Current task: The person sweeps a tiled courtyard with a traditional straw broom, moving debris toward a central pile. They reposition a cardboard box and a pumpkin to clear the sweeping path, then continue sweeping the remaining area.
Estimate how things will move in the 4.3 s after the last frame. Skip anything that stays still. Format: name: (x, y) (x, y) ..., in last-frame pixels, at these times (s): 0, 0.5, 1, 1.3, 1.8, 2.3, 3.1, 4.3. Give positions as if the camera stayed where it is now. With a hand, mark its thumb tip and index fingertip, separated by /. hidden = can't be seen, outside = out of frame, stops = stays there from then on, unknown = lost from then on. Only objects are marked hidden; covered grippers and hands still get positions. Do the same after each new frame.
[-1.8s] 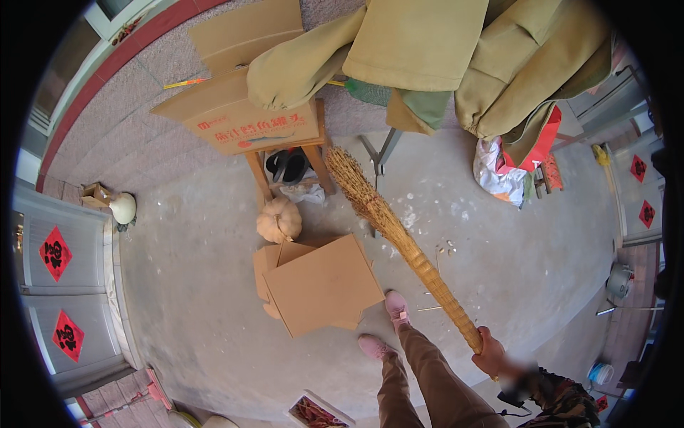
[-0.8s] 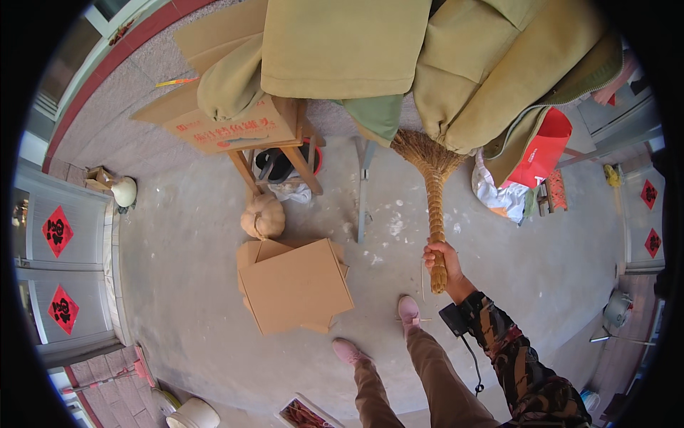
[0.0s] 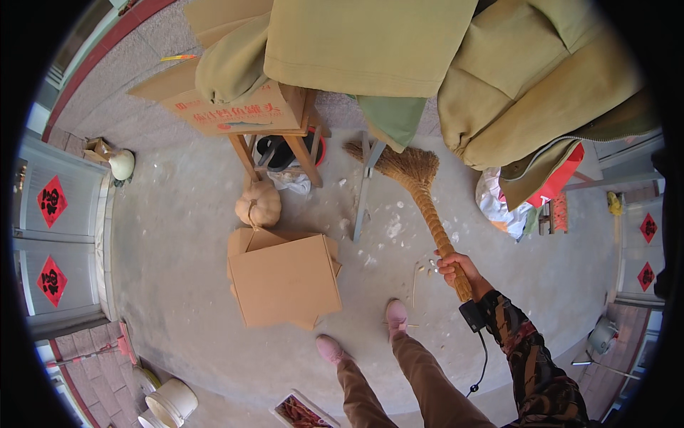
straw broom: (422, 198) (440, 232) (492, 265) (490, 240) (461, 218) (436, 199) (433, 192) (461, 293)
white foam tray of red scraps: (302, 413) (302, 413) (302, 413) (302, 413) (302, 413) (302, 413) (302, 413) (266, 386)
left hand: outside outside (318, 421)/(300, 424) (305, 419)/(287, 419) (310, 425)/(293, 427) outside outside (275, 387)/(267, 390)
right hand: (445, 262)/(438, 255) (489, 303)/(491, 293) (502, 350)/(500, 343) (494, 271)/(486, 276) (503, 164)/(497, 162) (430, 256)/(432, 257) (450, 252)/(451, 251) (455, 357)/(454, 361)

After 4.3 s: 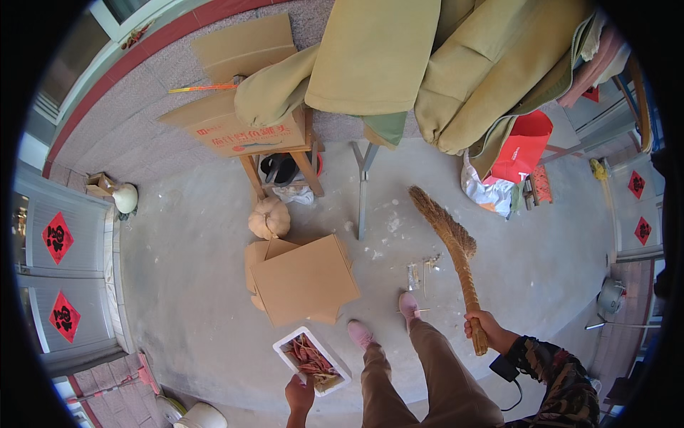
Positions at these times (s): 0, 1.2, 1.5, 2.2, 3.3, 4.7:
straw broom: (461, 260) (439, 224) (465, 266) (478, 261) (461, 185) (487, 239)
white foam tray of red scraps: (311, 361) (462, 350) (482, 348) (485, 335) (482, 309) (455, 255)
left hand: (311, 377)/(303, 382) (463, 366)/(461, 372) (484, 357)/(481, 362) (485, 342)/(484, 344) (493, 317)/(492, 319) (469, 263)/(471, 267)
right hand: (467, 315)/(467, 320) (486, 264)/(489, 262) (518, 294)/(519, 292) (535, 278)/(537, 276) (527, 191)/(528, 190) (543, 232)/(543, 231)

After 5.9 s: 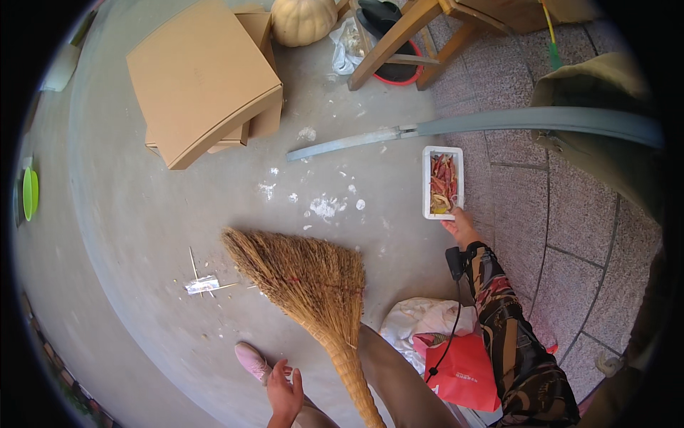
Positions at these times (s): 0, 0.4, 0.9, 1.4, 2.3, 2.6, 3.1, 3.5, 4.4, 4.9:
straw broom: (338, 345) (338, 345) (338, 345) (315, 362) (316, 358) (298, 362) (194, 335) (180, 274) (168, 250) (308, 280)
left hand: (297, 372)/(286, 362) (303, 377)/(293, 368) (299, 400)/(291, 391) outside/(233, 425) (150, 398)/(147, 389) (107, 351)/(105, 342) (52, 209)/(54, 201) (83, 113)/(89, 103) (98, 69)/(103, 65) (81, 75)/(88, 66)
right hand: (452, 208)/(449, 210) (462, 201)/(460, 202) (363, 344)/(374, 350) (327, 409)/(335, 406) (306, 386)/(303, 388) (288, 383)/(283, 390) (180, 379)/(176, 385) (138, 325)/(138, 335) (99, 268)/(95, 265) (241, 309)/(231, 307)

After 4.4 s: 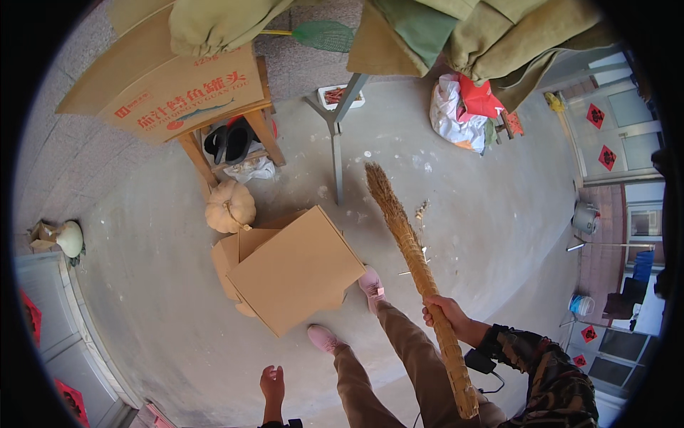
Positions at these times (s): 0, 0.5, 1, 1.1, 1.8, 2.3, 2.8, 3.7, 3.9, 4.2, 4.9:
straw broom: (415, 260) (428, 190) (484, 256) (492, 267) (471, 166) (497, 202) (520, 207) (506, 322) (500, 304) (471, 282) (453, 315)
left hand: (280, 368)/(273, 368) (288, 381)/(279, 378) (353, 324)/(344, 315) (381, 307)/(373, 297) (329, 271)/(319, 263) (333, 253)/(326, 244) (328, 237)/(323, 231) (370, 294)/(365, 285) (365, 322)/(359, 314) (402, 333)/(394, 326) (443, 353)/(430, 340)
right hand: (428, 297)/(426, 303) (441, 218)/(440, 223) (492, 282)/(486, 284) (499, 290)/(492, 290) (477, 191)/(473, 195) (506, 229)/(499, 226) (522, 223)/(517, 221) (509, 348)/(504, 343) (505, 349)/(496, 337) (474, 324)/(462, 311) (463, 377)/(459, 374)

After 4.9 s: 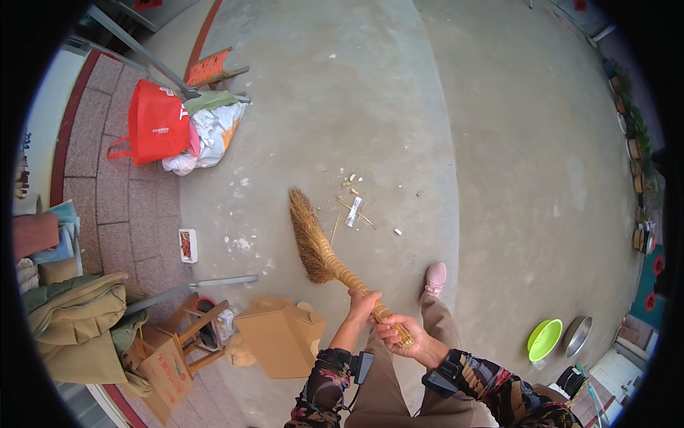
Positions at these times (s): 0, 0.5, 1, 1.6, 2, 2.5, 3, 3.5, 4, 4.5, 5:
straw broom: (336, 267) (455, 238) (422, 215) (385, 201) (496, 191) (433, 167) (475, 150) (293, 147) (266, 141) (241, 214) (205, 280)
left hand: (380, 291)/(364, 290) (502, 274)/(481, 268) (427, 301)/(421, 296) (357, 367)/(350, 362) (363, 355)/(355, 350) (363, 361)/(353, 357) (357, 353)/(350, 351) (343, 349)/(338, 349) (398, 321)/(393, 325) (435, 322)/(433, 326) (447, 341)/(446, 342)
right hand: (387, 320)/(379, 321) (513, 304)/(502, 300) (495, 311)/(482, 302) (467, 234)/(455, 236) (543, 240)/(535, 237) (520, 202)/(510, 204) (486, 180)/(484, 180) (300, 118)/(292, 128) (192, 137)/(193, 139) (161, 241)/(163, 251) (147, 324)/(152, 332)

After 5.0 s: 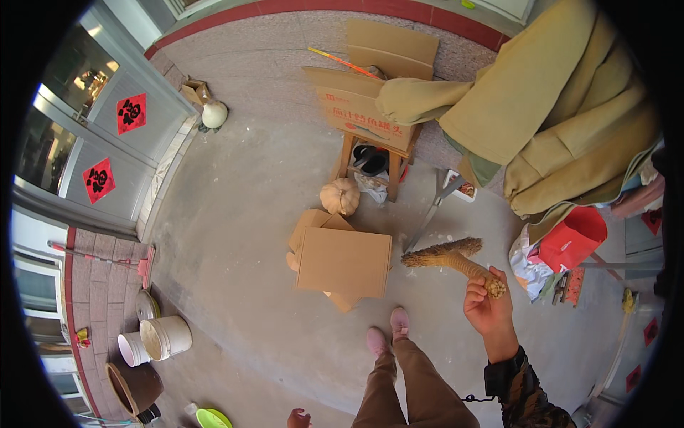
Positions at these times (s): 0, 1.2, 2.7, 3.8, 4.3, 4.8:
straw broom: (454, 259) (234, 213) (275, 130) stops
stack of flat brown cardboard boxes: (341, 262) (341, 262) (341, 262) (341, 262) (343, 279) (344, 283)
left hand: (306, 416)/(301, 411) (209, 366)/(208, 362) (173, 204)/(176, 202) (284, 244)/(284, 242) (292, 236)/(294, 237) (290, 245)/(292, 246)
right hand: (494, 268)/(487, 276) (128, 202)/(115, 220) (252, 157)/(251, 162) (368, 318)/(368, 321) unknown

